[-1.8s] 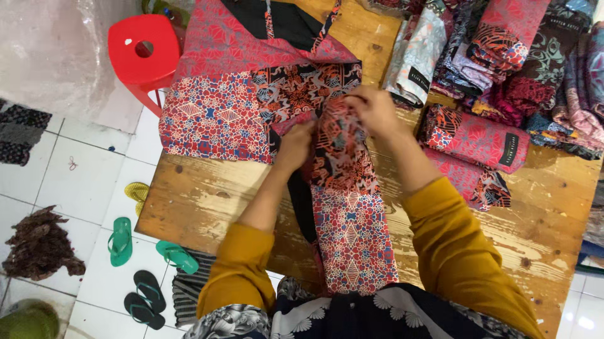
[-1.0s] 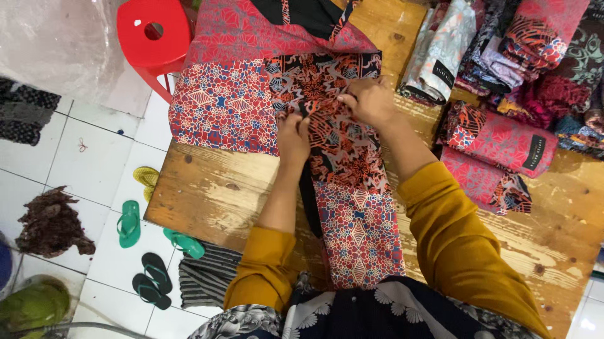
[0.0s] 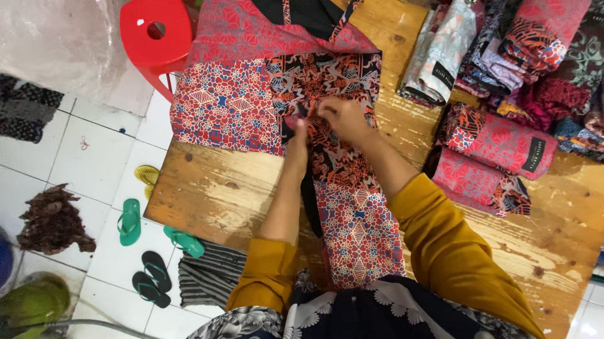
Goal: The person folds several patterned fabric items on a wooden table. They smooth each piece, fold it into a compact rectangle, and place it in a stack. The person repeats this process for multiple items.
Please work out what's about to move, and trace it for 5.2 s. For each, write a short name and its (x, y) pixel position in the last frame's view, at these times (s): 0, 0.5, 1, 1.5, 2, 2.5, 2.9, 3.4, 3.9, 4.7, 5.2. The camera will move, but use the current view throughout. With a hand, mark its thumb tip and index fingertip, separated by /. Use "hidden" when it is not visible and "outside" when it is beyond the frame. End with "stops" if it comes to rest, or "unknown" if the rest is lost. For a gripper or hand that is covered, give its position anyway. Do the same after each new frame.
pink and orange patchwork batik bag: (349, 184) (349, 179) (342, 180) (345, 178) (347, 194) (345, 191) (347, 192) (342, 185) (344, 186) (341, 189) (338, 173)
left hand: (314, 126)/(318, 126) (316, 131)/(299, 125) (295, 122)/(288, 120) (303, 137)/(293, 121) (333, 261)/(318, 248) (330, 256)/(324, 255) (333, 277)/(336, 263) (328, 261)/(332, 250) (325, 266)/(345, 254) (332, 271)/(338, 264) (321, 225)/(316, 222)
right hand: (323, 111)/(319, 108) (320, 136)/(313, 113) (316, 177)/(314, 150) (321, 243)/(314, 221) (357, 215)/(359, 187) (374, 272)/(361, 248) (368, 270)/(357, 246) (387, 272)/(373, 248) (392, 263)/(375, 252) (394, 254)/(391, 248) (378, 207)/(380, 202)

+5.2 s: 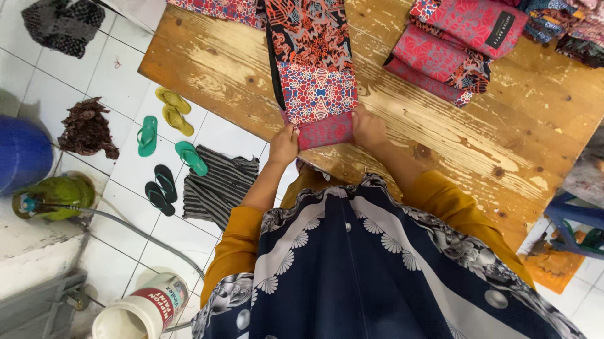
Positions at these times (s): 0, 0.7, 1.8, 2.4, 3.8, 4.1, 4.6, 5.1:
left hand: (298, 130)/(294, 129) (312, 157)/(305, 140) (313, 124)/(323, 117) (310, 132)/(334, 84) (309, 124)/(302, 97) (310, 110)/(302, 97) (293, 55)/(281, 47) (295, 47)/(275, 20)
right hand: (351, 114)/(355, 110) (358, 139)/(350, 133) (361, 105)/(366, 100) (333, 36)/(335, 23) (342, 67)/(345, 58) (325, 93)/(324, 87) (326, 105)/(324, 99) (336, 48)/(342, 40)

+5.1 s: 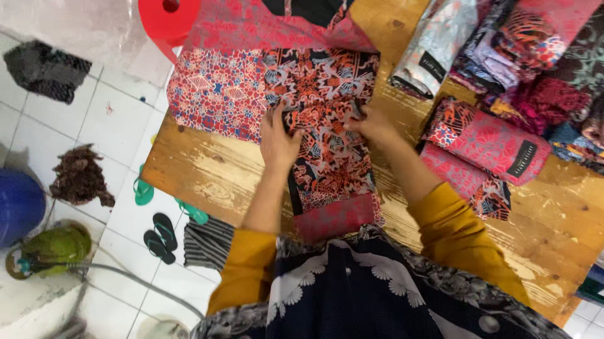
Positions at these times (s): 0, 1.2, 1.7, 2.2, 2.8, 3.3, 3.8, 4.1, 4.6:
pink and orange patchwork batik bag: (330, 169) (334, 186) (335, 177) (336, 193) (341, 207) (358, 210) (360, 205) (362, 205) (377, 198)
left hand: (304, 134)/(284, 108) (301, 174)/(312, 161) (325, 183)/(324, 169) (310, 188)/(318, 184) (318, 220)/(320, 222) (334, 225)/(326, 209) (333, 197)/(333, 191) (342, 200)/(330, 187) (358, 188)/(347, 170)
right hand: (346, 128)/(351, 116) (357, 167)/(354, 159) (343, 146)/(340, 142) (352, 203)/(345, 194) (368, 217)/(359, 209) (362, 236)/(354, 216) (360, 234)/(353, 217) (355, 240)/(351, 221) (395, 231)/(394, 207)

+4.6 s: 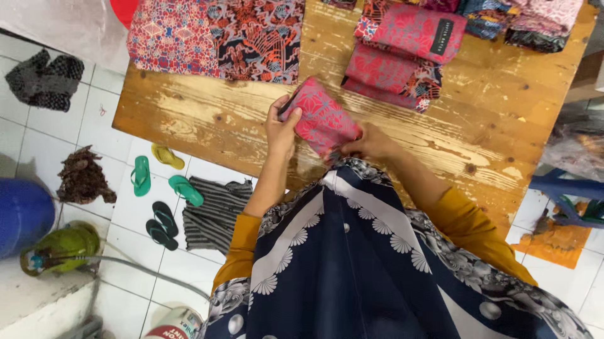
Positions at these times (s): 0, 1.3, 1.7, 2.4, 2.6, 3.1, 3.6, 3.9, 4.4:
pink and orange patchwork batik bag: (321, 118) (342, 163) (341, 175) (340, 171) (341, 168) (353, 166) (346, 173) (350, 167) (364, 127)
left hand: (300, 110)/(289, 96) (326, 165)/(325, 153) (337, 169)/(332, 168) (329, 156)/(330, 144) (332, 149)/(329, 141) (349, 172)/(355, 148) (339, 164)/(336, 153) (341, 135)/(344, 126) (350, 156)/(354, 129)
right hand: (344, 147)/(342, 127) (352, 182)/(352, 162) (355, 187)/(349, 181) (361, 158)/(357, 141) (361, 154)/(359, 149) (367, 160)/(364, 154) (364, 177)/(363, 155) (365, 170)/(364, 159) (375, 139)/(379, 123)

